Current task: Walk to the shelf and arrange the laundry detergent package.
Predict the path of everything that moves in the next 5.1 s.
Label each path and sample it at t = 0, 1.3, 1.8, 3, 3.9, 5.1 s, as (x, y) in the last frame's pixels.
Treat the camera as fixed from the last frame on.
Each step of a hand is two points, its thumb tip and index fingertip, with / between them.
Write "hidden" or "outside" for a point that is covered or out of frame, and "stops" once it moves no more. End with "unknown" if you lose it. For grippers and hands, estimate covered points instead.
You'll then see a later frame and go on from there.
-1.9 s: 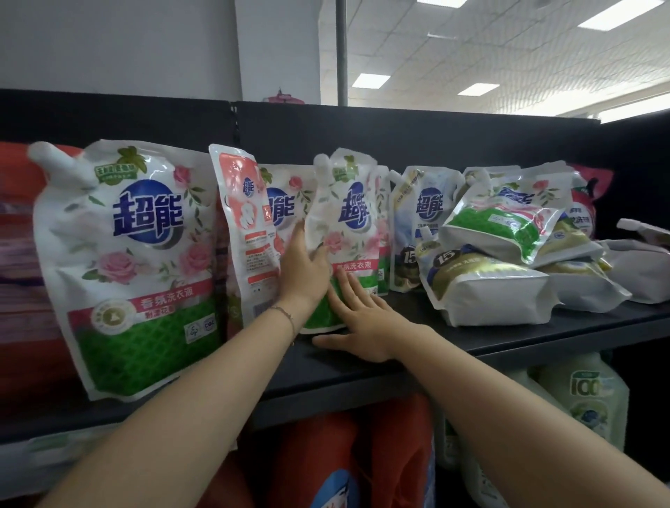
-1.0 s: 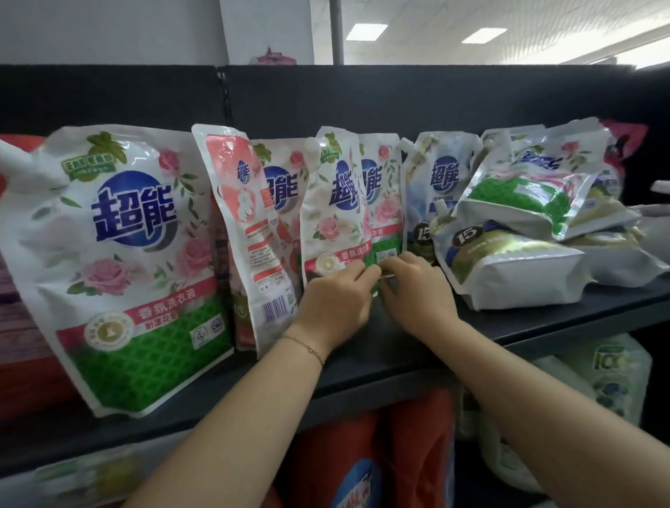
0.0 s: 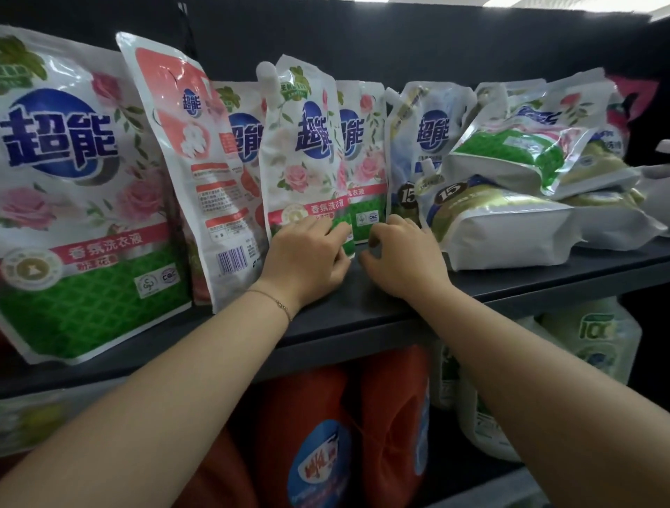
white and green floral detergent pouch with pink back: (529, 136) (529, 136) (529, 136) (500, 120) (604, 65) (480, 167)
white, blue and gold detergent pouch: (497, 223) (497, 223) (497, 223) (497, 223) (483, 219) (441, 169)
left hand: (337, 249)/(333, 248) (360, 213)/(353, 195) (442, 145)/(434, 149) (477, 106)/(461, 128) (449, 131)/(437, 159) (420, 99)/(409, 124)
right hand: (361, 246)/(371, 243) (369, 226)/(363, 210) (479, 154)/(471, 152) (538, 127)/(536, 145) (609, 65)/(602, 72) (475, 178)/(481, 182)

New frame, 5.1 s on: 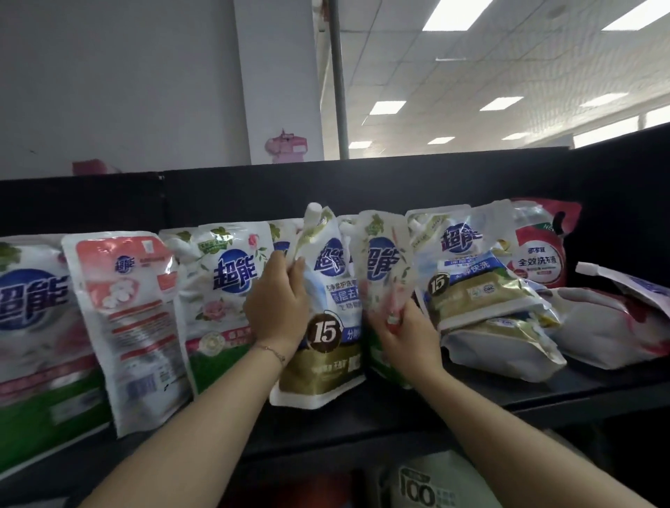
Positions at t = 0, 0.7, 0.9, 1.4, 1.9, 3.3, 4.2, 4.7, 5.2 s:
white and green floral detergent pouch with pink back: (387, 293) (384, 296) (384, 295) (406, 298) stops
white, blue and gold detergent pouch: (322, 309) (311, 325) (312, 321) stops
white, blue and gold detergent pouch: (473, 267) (473, 267) (473, 267) (473, 267) (480, 260) (460, 259) (451, 261) (434, 274) (469, 296)
left hand: (300, 255)/(293, 273) (287, 385)/(279, 357) (304, 382)/(302, 358) (425, 342)/(418, 323) (480, 305)/(463, 290) (457, 295)/(420, 289) (466, 285)/(454, 276) (463, 247)/(446, 234) (461, 265)/(458, 234)
right hand: (369, 309)/(384, 309) (378, 362)/(394, 326) (379, 358)/(394, 330) (441, 337)/(439, 313) (521, 299)/(522, 275) (475, 303)/(492, 274) (466, 322)/(476, 281) (432, 342)/(461, 295) (481, 308)/(483, 318)

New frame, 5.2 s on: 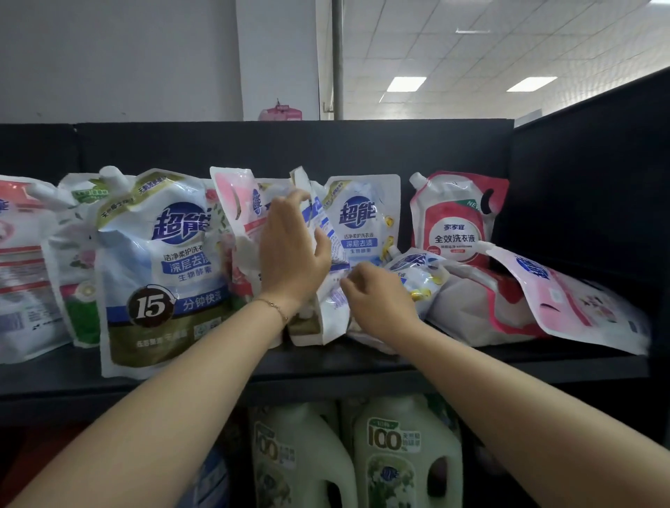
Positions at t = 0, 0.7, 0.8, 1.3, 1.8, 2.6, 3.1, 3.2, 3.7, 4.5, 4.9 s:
white, blue and gold detergent pouch: (410, 285) (411, 288) (411, 292) (410, 291) (411, 288) (432, 260) (429, 260) (431, 261) (411, 252) (388, 244) (390, 250)
left hand: (317, 228)/(306, 194) (411, 311)/(393, 275) (411, 312)/(391, 273) (397, 313)/(385, 281) (392, 304)/(387, 281) (421, 338)/(384, 263) (422, 339)/(376, 260) (421, 337)/(378, 262) (402, 324)/(373, 270) (409, 322)/(371, 276) (392, 311)/(360, 280)
right hand: (343, 275)/(347, 286) (404, 295)/(404, 313) (403, 298)/(404, 314) (405, 283)/(417, 303) (386, 298)/(420, 294) (407, 287)/(422, 265) (388, 299)/(423, 280) (392, 298)/(420, 283) (388, 314)/(424, 261) (392, 305)/(398, 290) (394, 313)/(395, 295)

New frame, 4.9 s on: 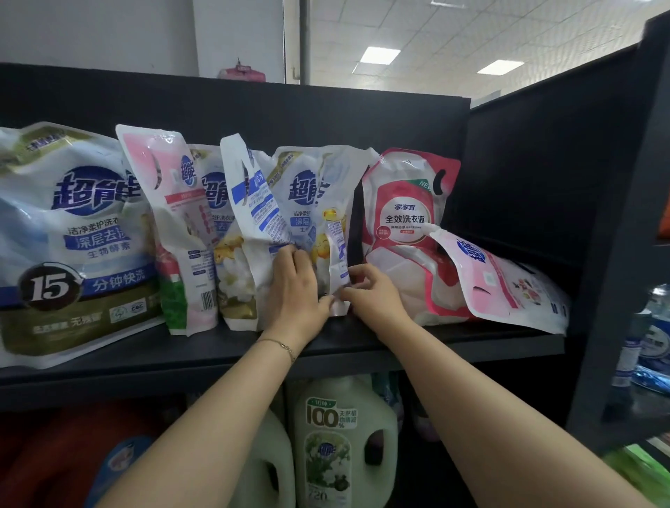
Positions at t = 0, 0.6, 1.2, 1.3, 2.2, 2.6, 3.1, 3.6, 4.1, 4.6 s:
white and green floral detergent pouch with pink back: (505, 283) (505, 283) (505, 283) (505, 283) (510, 282) (511, 285) (504, 250) (506, 230) (517, 214) (525, 218)
pink and white detergent pouch: (421, 283) (421, 283) (421, 283) (421, 283) (421, 283) (421, 283) (421, 283) (470, 288) (438, 281) (444, 282)
left hand: (336, 292)/(304, 260) (338, 311)/(347, 293) (374, 285)/(376, 263) (391, 277)/(390, 259) (425, 250)/(426, 205) (441, 251)/(458, 253) (464, 195)/(470, 204) (535, 283)/(499, 277) (503, 282)/(484, 264) (502, 275)/(477, 271)
right hand: (338, 293)/(340, 275) (350, 291)/(345, 295) (376, 287)/(376, 280) (398, 282)/(399, 277) (439, 268)/(439, 264) (456, 291)/(455, 249) (514, 278)/(513, 228) (537, 230)/(520, 217) (536, 225)/(529, 211) (545, 220)/(540, 205)

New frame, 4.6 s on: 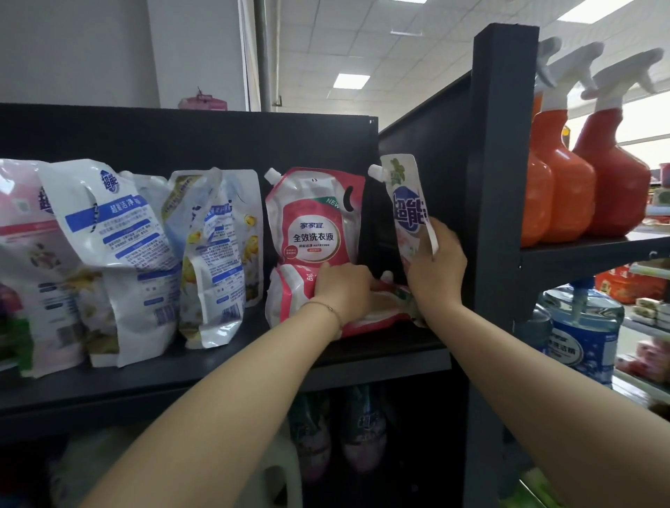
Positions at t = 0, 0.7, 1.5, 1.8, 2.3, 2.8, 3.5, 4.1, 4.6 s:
white and green floral detergent pouch with pink back: (414, 230) (418, 207) (418, 158) (421, 127) (432, 108) (375, 175) (332, 248) (338, 246) (332, 244)
pink and white detergent pouch: (335, 301) (330, 289) (320, 280) (304, 275) (299, 269) (295, 263) (275, 269) (278, 259) (279, 258)
left hand: (394, 290)/(378, 287) (348, 244)/(348, 257) (322, 236)/(322, 233) (293, 230)/(295, 225) (275, 229)/(278, 223) (256, 231)/(257, 224) (231, 236)/(241, 260) (301, 304)/(236, 256) (292, 294)/(252, 273)
right hand: (420, 233)/(417, 217) (432, 199)/(422, 189) (447, 144)/(435, 135) (451, 110)/(437, 104) (467, 88)/(449, 87) (404, 151)/(394, 143) (308, 267)/(336, 226) (308, 324)/(359, 262) (312, 306)/(327, 279)

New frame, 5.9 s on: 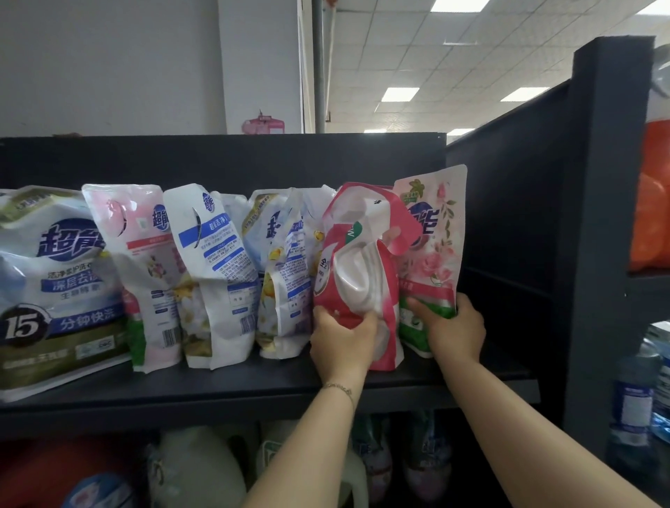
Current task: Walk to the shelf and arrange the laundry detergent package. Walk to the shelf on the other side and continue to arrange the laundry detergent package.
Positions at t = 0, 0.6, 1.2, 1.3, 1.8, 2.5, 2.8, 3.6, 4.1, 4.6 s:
left hand: (371, 310)/(342, 313) (378, 321)/(369, 321) (281, 385)/(288, 337) (243, 408)/(253, 350) outside unknown
right hand: (406, 298)/(429, 295) (420, 300)/(443, 298) (303, 383)/(303, 353) (263, 399)/(261, 369) outside unknown

